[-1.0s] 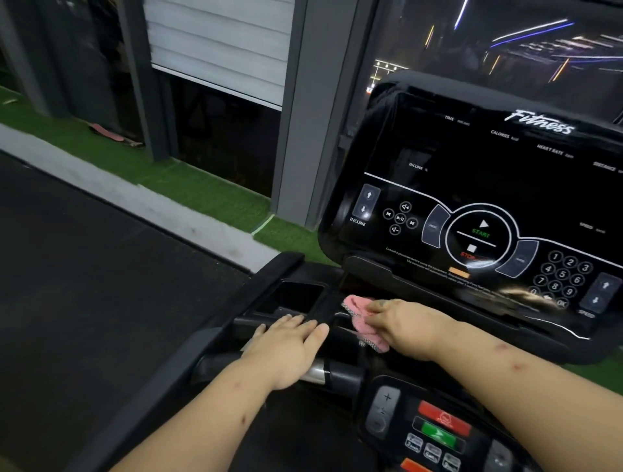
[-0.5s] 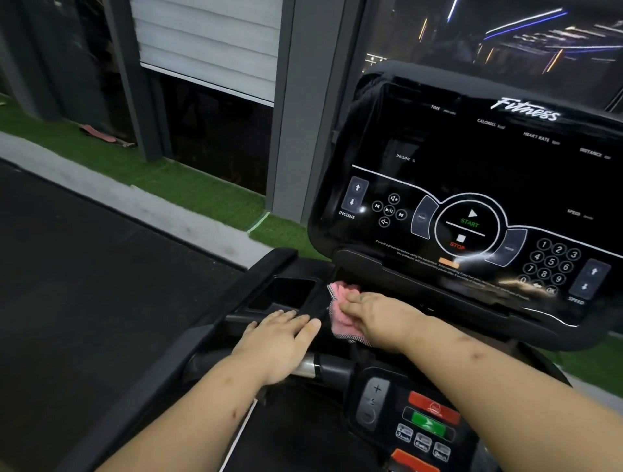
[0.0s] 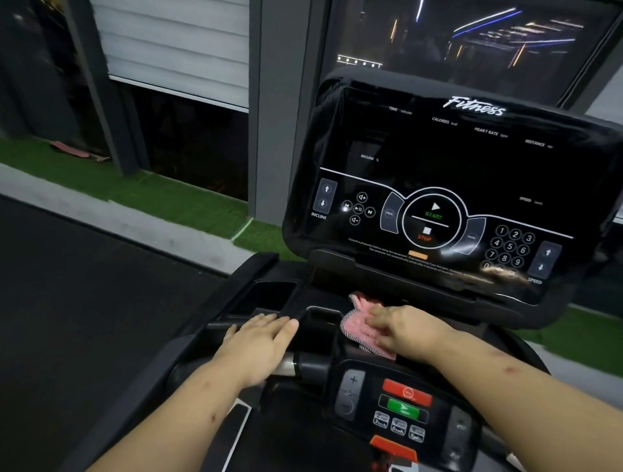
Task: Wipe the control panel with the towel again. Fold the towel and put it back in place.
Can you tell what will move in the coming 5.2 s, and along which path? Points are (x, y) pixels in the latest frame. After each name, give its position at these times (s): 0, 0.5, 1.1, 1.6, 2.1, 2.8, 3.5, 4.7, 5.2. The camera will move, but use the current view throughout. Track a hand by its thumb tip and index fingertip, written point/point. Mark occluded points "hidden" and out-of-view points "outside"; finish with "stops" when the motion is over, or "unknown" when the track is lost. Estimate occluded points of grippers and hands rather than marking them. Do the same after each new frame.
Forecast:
pink towel: (364, 326) (405, 340) (456, 348) (470, 357) outside outside outside hidden hidden
left hand: (291, 320)/(289, 312) (316, 313)/(312, 301) (455, 316)/(456, 317) (460, 286)/(460, 306) (421, 303)/(432, 334) outside (579, 432)/(594, 435) unknown
right hand: (375, 339)/(363, 317) (420, 336)/(402, 328) (470, 308)/(465, 309) (515, 318)/(490, 328) outside unknown

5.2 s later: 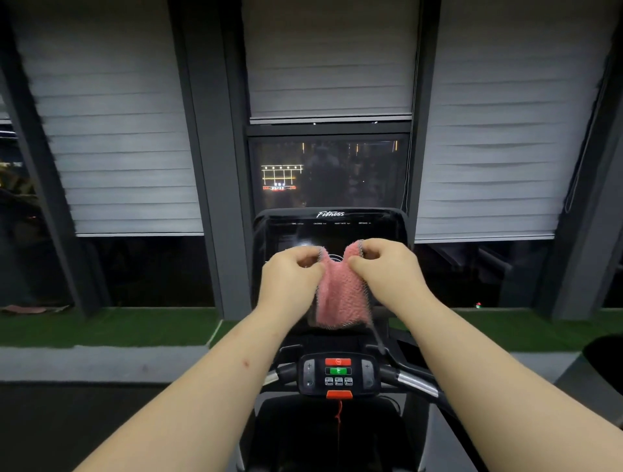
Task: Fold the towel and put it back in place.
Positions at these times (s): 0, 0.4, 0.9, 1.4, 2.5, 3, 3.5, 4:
pink towel: (341, 290) (343, 286) (348, 281) (343, 291) outside outside outside outside
left hand: (321, 263)/(330, 252) (324, 252)/(336, 251) (308, 261)/(316, 271) (324, 263)/(332, 260) outside outside outside outside
right hand: (353, 256)/(347, 251) (329, 255)/(343, 256) (359, 253)/(358, 229) (364, 267)/(352, 247) outside outside outside outside

